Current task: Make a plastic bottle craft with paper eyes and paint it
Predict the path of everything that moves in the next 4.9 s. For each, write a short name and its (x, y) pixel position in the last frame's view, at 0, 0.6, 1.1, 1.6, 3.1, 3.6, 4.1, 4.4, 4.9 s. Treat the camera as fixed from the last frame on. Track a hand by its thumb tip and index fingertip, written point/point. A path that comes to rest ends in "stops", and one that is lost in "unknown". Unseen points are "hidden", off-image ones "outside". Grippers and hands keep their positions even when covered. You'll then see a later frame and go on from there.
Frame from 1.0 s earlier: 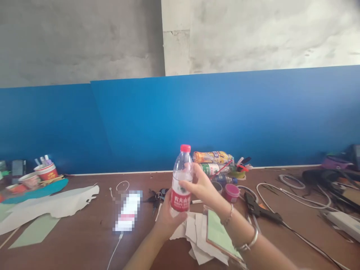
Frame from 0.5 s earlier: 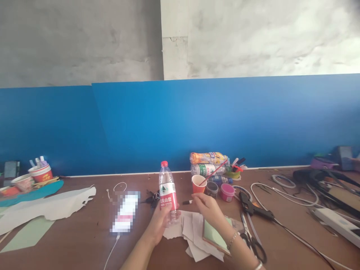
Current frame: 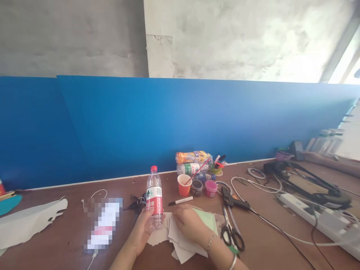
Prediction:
clear plastic bottle with red cap: (155, 198) (157, 199) (153, 194) (150, 186) (145, 179) (147, 181) (150, 183) (149, 183) (152, 184)
black-handled scissors: (229, 227) (227, 226) (228, 225) (229, 224) (167, 212) (169, 217) (169, 214) (168, 214) (163, 216)
red and white bottle label: (155, 201) (157, 203) (153, 197) (150, 187) (144, 184) (148, 186) (151, 187) (149, 187) (152, 186)
left hand: (155, 207)/(158, 207) (158, 208)/(157, 202) (155, 203)/(153, 200) (152, 193)/(149, 192) (145, 190)/(142, 186) unknown

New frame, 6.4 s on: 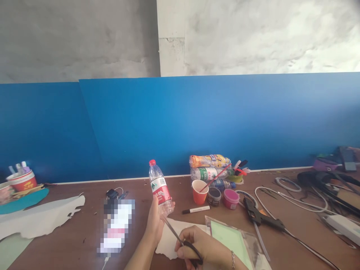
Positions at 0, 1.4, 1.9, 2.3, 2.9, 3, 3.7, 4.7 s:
clear plastic bottle with red cap: (160, 188) (178, 200) (178, 204) (169, 199) (179, 198) (180, 198) (168, 197) (173, 233)
black-handled scissors: (181, 241) (196, 212) (194, 222) (195, 219) (196, 215) (196, 216) (195, 217) (192, 228)
red and white bottle label: (160, 190) (177, 199) (172, 198) (165, 198) (170, 198) (170, 199) (165, 200) (149, 211)
left hand: (156, 194)/(165, 195) (162, 202)/(165, 210) (154, 201)/(176, 199) (172, 202)/(166, 195) (163, 197)/(166, 194) (163, 197)/(168, 195) (176, 204)/(177, 200) (136, 196)/(136, 193)
right hand: (178, 254)/(177, 254) (189, 220)/(184, 205) (196, 215)/(183, 223) (181, 227)/(185, 203) (198, 213)/(183, 216) (198, 214)/(182, 218) (183, 223)/(184, 203) (196, 240)/(180, 234)

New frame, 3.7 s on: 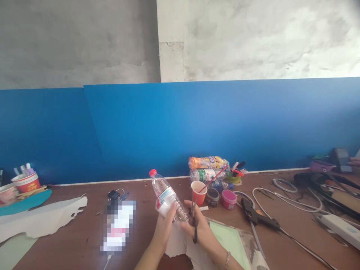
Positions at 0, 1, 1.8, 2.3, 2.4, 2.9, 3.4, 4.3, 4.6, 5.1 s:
clear plastic bottle with red cap: (168, 198) (173, 232) (186, 199) (186, 200) (187, 200) (187, 200) (186, 200) (169, 209) (175, 206) (188, 201)
black-handled scissors: (194, 217) (191, 227) (203, 213) (203, 213) (203, 212) (204, 212) (203, 213) (194, 213) (198, 207) (210, 209)
red and white bottle label: (165, 200) (149, 212) (158, 211) (161, 225) (161, 229) (174, 245) hidden hidden hidden hidden
left hand: (176, 204)/(177, 200) (137, 197)/(137, 194) (158, 196)/(159, 194) (164, 195)/(170, 199) (167, 195)/(172, 201) (179, 241)/(185, 225) (164, 244)/(167, 238) (170, 226)/(163, 210) (172, 217)/(169, 205) (172, 208)/(166, 191)
right hand: (182, 222)/(184, 203) (195, 238)/(179, 233) (198, 218)/(186, 204) (198, 217)/(185, 203) (198, 216)/(185, 203) (198, 216)/(185, 203) (197, 217)/(185, 202) (187, 218)/(183, 208) (193, 207)/(188, 201) (207, 199)/(203, 190)

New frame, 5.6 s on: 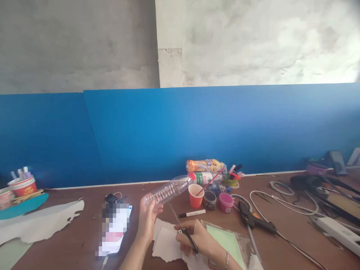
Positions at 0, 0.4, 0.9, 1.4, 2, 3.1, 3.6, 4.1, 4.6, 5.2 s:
right hand: (177, 237)/(175, 231) (176, 238)/(174, 232) (175, 237)/(174, 231) (176, 238)/(174, 231) (175, 237)/(174, 231) (176, 239)/(175, 238) (179, 241)/(177, 242) (177, 243)/(173, 237) (176, 240)/(174, 234) (172, 237)/(172, 242)

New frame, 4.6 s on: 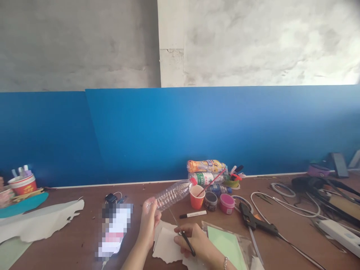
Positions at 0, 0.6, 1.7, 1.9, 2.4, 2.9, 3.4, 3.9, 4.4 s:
left hand: (156, 199)/(156, 198) (157, 199)/(157, 198) (151, 197)/(153, 200) (151, 198)/(153, 199) (155, 199)/(155, 199) (156, 200)/(155, 200) (158, 201)/(156, 199) (155, 199)/(157, 200) (156, 199)/(162, 210)
right hand: (176, 240)/(175, 234) (173, 237)/(173, 241) (175, 241)/(174, 239) (175, 239)/(174, 238) (175, 236)/(175, 245) (176, 237)/(175, 243) (177, 236)/(176, 245) (176, 234)/(178, 245) (179, 238)/(179, 241)

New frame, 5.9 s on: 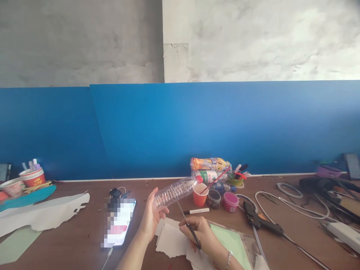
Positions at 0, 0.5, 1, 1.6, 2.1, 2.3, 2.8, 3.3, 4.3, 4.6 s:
clear plastic bottle with red cap: (176, 192) (176, 193) (179, 193) (180, 195) (183, 196) (181, 194) (186, 200) stops
left hand: (153, 193)/(157, 188) (164, 198)/(162, 194) (165, 198)/(163, 195) (167, 199)/(167, 201) (170, 202)/(168, 200) (170, 202)/(166, 196) (169, 198)/(167, 198) unknown

